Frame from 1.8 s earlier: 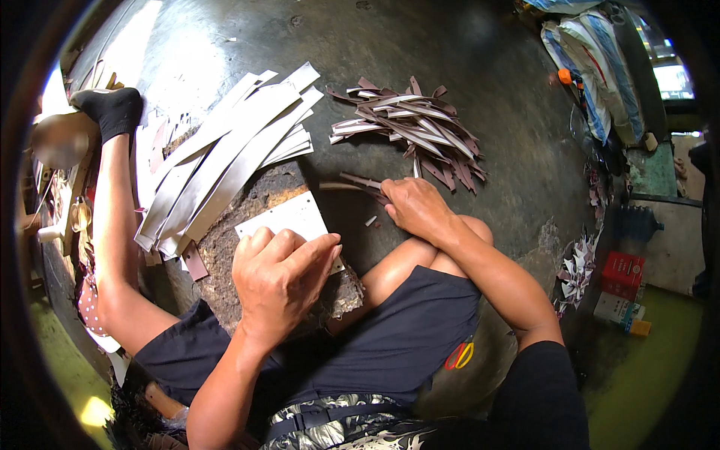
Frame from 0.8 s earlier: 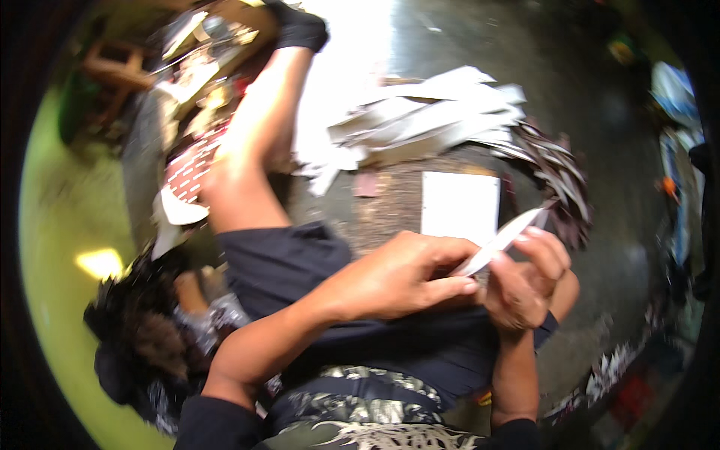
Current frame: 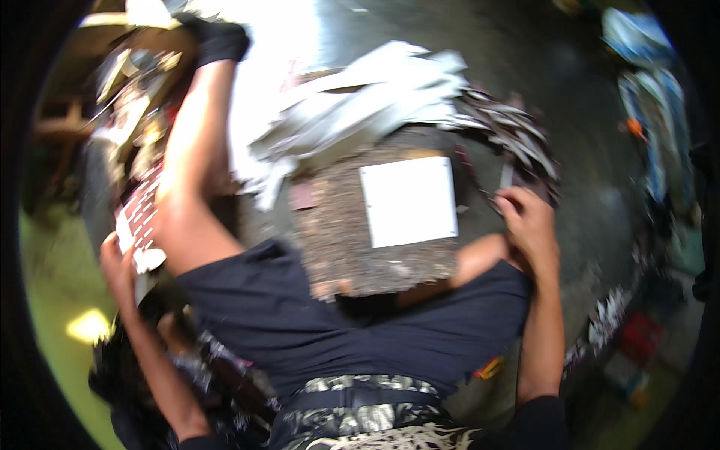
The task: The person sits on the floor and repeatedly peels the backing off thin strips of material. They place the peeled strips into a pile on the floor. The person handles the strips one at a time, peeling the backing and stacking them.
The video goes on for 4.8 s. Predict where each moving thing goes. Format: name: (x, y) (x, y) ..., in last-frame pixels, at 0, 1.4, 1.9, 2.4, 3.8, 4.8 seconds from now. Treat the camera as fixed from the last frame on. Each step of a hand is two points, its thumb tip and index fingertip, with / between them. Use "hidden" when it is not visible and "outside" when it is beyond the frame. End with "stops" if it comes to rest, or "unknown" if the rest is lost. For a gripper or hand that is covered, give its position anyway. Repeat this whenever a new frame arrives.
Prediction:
white-backed maroon dotted strip: (125, 232) (442, 139) (376, 211) (328, 221) (322, 230) (322, 229)
folded maroon dotted strip: (474, 180) (474, 180) (474, 180) (475, 183) (484, 160) (484, 160)
left hand: (130, 242)/(118, 232) (385, 200)/(400, 182) (319, 226)/(326, 188) (424, 217)/(432, 199) (422, 218)/(440, 200) (421, 223)/(437, 202)
right hand: (502, 200)/(503, 193) (444, 178)/(421, 154) (434, 214)/(434, 205) (486, 195)/(493, 180) (446, 195)/(439, 197) (442, 193)/(435, 201)

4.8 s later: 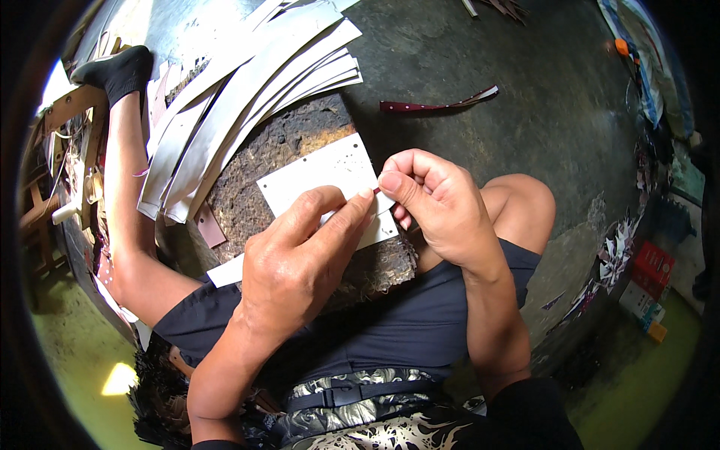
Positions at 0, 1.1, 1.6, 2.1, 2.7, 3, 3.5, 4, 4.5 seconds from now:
white-backed maroon dotted strip: (236, 269) (376, 202) (380, 203) (383, 201) (384, 200) (385, 200) (389, 190) (416, 175) (393, 193)
right hand: (378, 175)/(375, 184) (383, 166)/(376, 185) (385, 160)/(380, 179) (387, 154)/(386, 168) (392, 150)/(398, 164) (399, 147)/(408, 157) (421, 128)/(435, 139) (390, 173)/(433, 125) (397, 166)/(431, 134)

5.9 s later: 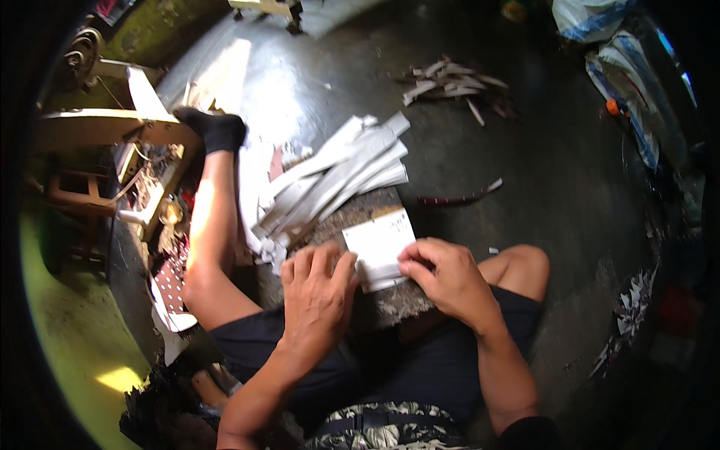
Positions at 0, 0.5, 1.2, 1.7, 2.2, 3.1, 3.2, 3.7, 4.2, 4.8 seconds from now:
white-backed maroon dotted strip: (380, 271) (322, 279) (321, 282) (413, 255) (414, 254) (416, 260) (416, 261) (416, 263) (416, 261) (440, 237)
left hand: (359, 276)/(354, 256) (406, 264)/(410, 247) (407, 267)/(411, 247) (399, 271)/(406, 251) stops
right hand: (404, 264)/(405, 255) (420, 246)/(417, 239) (417, 239)/(413, 246) (419, 235)/(413, 248) (420, 232)/(414, 250) (423, 230)/(423, 246) (423, 230)/(424, 246) (425, 230)/(429, 239) (434, 226)/(439, 233) (425, 237)/(455, 206)

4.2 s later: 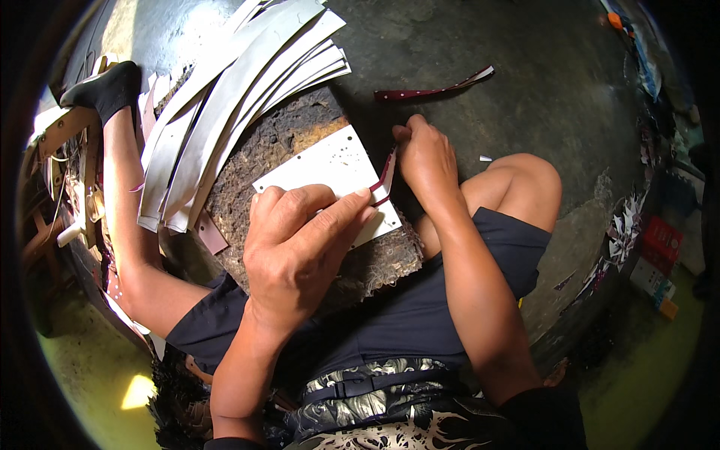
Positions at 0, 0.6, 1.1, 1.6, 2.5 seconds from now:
white-backed maroon dotted strip: (384, 186) (418, 160) (422, 154) (468, 56) (271, 62)
left hand: (360, 219)/(363, 192) (358, 217)/(359, 194) (371, 205)/(372, 188) (212, 78)/(201, 65) (191, 133)/(184, 111)
right hand: (403, 127)/(411, 136) (393, 161)/(437, 106) (399, 154)/(432, 117) (467, 66)/(495, 51) (302, 66)/(294, 25)

